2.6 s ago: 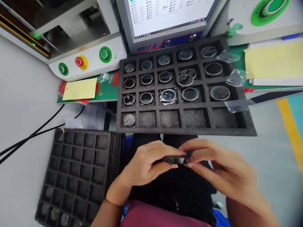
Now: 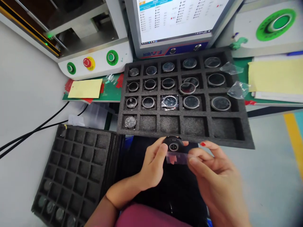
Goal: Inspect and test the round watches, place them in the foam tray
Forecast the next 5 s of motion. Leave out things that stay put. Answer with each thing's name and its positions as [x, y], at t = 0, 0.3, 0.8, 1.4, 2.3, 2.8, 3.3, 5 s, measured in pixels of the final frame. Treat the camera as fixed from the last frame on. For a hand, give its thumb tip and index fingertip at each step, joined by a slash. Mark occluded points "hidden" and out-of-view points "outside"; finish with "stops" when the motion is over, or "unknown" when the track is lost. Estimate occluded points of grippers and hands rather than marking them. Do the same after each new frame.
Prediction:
round black smartwatch: [173, 146] [174, 149] [172, 148] [148, 122] [148, 125] stops
round black smartwatch: [187, 88] [187, 88] [187, 88] [187, 88] [180, 152] [181, 160] [183, 161] [175, 134]
clear protective film: [178, 158] [174, 152] [173, 150] hidden hidden hidden hidden hidden
clear protective film: [238, 90] [238, 90] [238, 90] [238, 90] [238, 90] [238, 90] [238, 90] [240, 113]
left hand: [169, 143]/[183, 145] [162, 151]/[183, 143] [166, 150]/[172, 143] [149, 127]/[153, 122] [179, 156]/[187, 156] [182, 168]/[185, 158] [183, 166]/[189, 157] [177, 129]/[178, 132]
right hand: [189, 155]/[200, 145] [185, 153]/[196, 143] [186, 145]/[201, 138] [225, 140]/[236, 135] [185, 169]/[207, 140] [203, 168]/[220, 163] [202, 168]/[223, 177] [254, 116]/outside

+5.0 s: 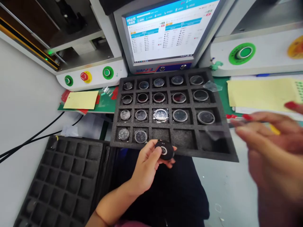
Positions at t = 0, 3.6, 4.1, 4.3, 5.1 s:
round black smartwatch: [164, 150] [164, 139] stops
round black smartwatch: [31, 207] [78, 222] [108, 189] [121, 171] [148, 160]
clear protective film: hidden [120, 192] [140, 182] [189, 163] [215, 108]
left hand: [165, 145]/[168, 147] [96, 202]/[122, 186] [124, 183]/[142, 169] [129, 170]/[144, 159] [156, 174]/[165, 149]
right hand: [228, 136]/[283, 115] [126, 196]/[129, 180] [147, 190]/[146, 185] [191, 160]/[217, 155] [195, 154]/[220, 147]

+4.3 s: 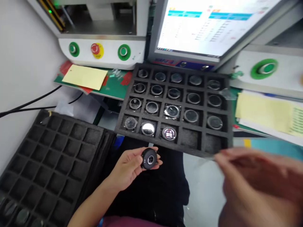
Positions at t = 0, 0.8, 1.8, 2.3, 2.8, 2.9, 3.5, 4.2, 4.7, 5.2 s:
round black smartwatch: [149, 158] [180, 155] [180, 182] [177, 175] [178, 177] [178, 177] [178, 176] [179, 180] [173, 171] [166, 171]
clear protective film: [206, 160] [230, 114] stops
left hand: [144, 158]/[157, 150] [180, 166]/[185, 142] [168, 202]/[179, 169] [186, 207]/[182, 156] [188, 208]/[187, 160] [188, 207]/[188, 160] [188, 208]/[189, 158] [188, 216]/[192, 165] [174, 171]/[180, 172] [175, 175]/[177, 176]
right hand: [212, 157]/[251, 156] [215, 152]/[244, 150] [188, 177]/[201, 144] [192, 179]/[205, 167] [188, 181]/[197, 165] [187, 179]/[197, 165] [190, 184]/[195, 165] [190, 188]/[179, 157] [185, 177]/[206, 165] [190, 183]/[181, 173]

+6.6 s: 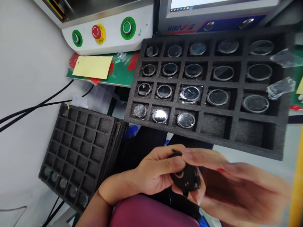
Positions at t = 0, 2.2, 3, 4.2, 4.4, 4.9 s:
round black smartwatch: [185, 173] hidden [174, 77] stops
round black smartwatch: [47, 172] [47, 186] [119, 172] [214, 160] [210, 160] [218, 175]
clear film with blue dot: hidden hidden [140, 149] [283, 119] stops
left hand: [182, 160]/[188, 171] [53, 169]/[51, 170] [125, 166]/[135, 143] [216, 184]/[213, 142] [212, 183]/[211, 144] [189, 177]/[194, 152]

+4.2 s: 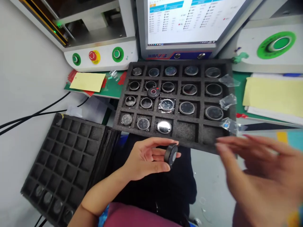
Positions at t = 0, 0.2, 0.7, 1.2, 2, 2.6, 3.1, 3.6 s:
round black smartwatch: [171, 155] [170, 156] [176, 168] [167, 166] [171, 159] [170, 156] [169, 155] [173, 169]
left hand: [173, 175]/[173, 142] [174, 176]/[168, 143] [154, 170]/[163, 152] [163, 189]/[165, 152] [174, 179]/[172, 147] [169, 169]/[168, 150] [168, 169]/[166, 148] [167, 186]/[180, 155]

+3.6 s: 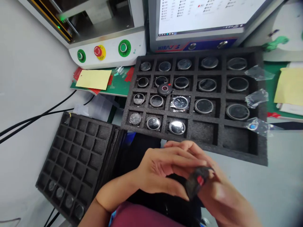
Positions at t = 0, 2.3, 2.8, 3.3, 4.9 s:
round black smartwatch: [198, 181] [180, 182] [181, 183] [175, 180] [170, 181]
left hand: [193, 203]/[207, 166] [176, 167]/[189, 185] [179, 169]/[187, 182] [172, 170]/[177, 182] [172, 166]/[174, 180]

